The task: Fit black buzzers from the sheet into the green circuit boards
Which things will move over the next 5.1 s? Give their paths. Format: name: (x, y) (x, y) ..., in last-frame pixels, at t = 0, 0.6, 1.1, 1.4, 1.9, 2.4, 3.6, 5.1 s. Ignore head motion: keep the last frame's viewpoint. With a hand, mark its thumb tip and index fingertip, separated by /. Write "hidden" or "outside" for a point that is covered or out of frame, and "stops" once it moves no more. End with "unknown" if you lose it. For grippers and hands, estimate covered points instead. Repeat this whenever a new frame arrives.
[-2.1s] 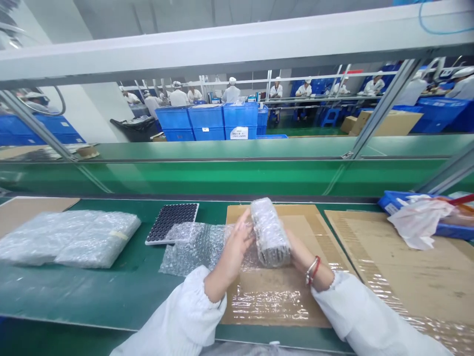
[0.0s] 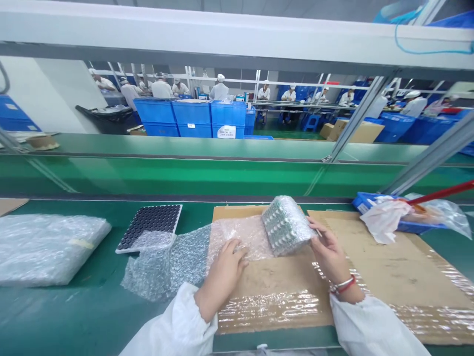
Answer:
bubble-wrapped stack of circuit boards: (287, 225) (283, 232) (281, 232) (306, 225) (317, 231) (323, 238) stops
long bubble wrap strip: (194, 255) (188, 254) (172, 270) (174, 266) (175, 267) (171, 271) (248, 232) (224, 250)
green circuit board panel: hidden hidden hidden (282, 242) (282, 242) (282, 242) (321, 212) (258, 240)
left hand: (245, 260)/(250, 248) (216, 242)/(237, 236) (263, 283)/(257, 246) (244, 259)/(253, 251) (228, 252)/(238, 253) (208, 275)/(224, 241) (226, 222)/(219, 217) (205, 255)/(208, 240)
right hand: (312, 234)/(310, 227) (305, 242)/(302, 235) (260, 254)/(264, 228) (304, 228)/(302, 213) (331, 231)/(326, 234) (343, 234)/(340, 228) (331, 211)/(327, 206) (282, 216)/(279, 203)

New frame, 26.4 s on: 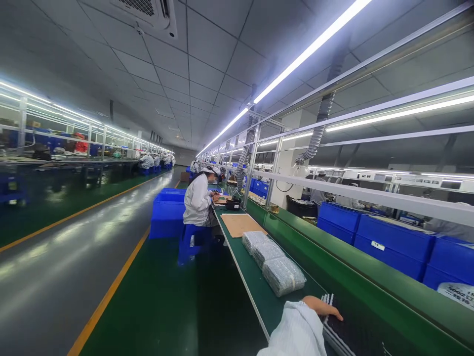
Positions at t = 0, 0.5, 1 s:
stacked sheets of black buzzers: (348, 326) (338, 326) (351, 332)
left hand: (351, 312)/(347, 314) (343, 310)/(342, 313) (335, 310)/(344, 321)

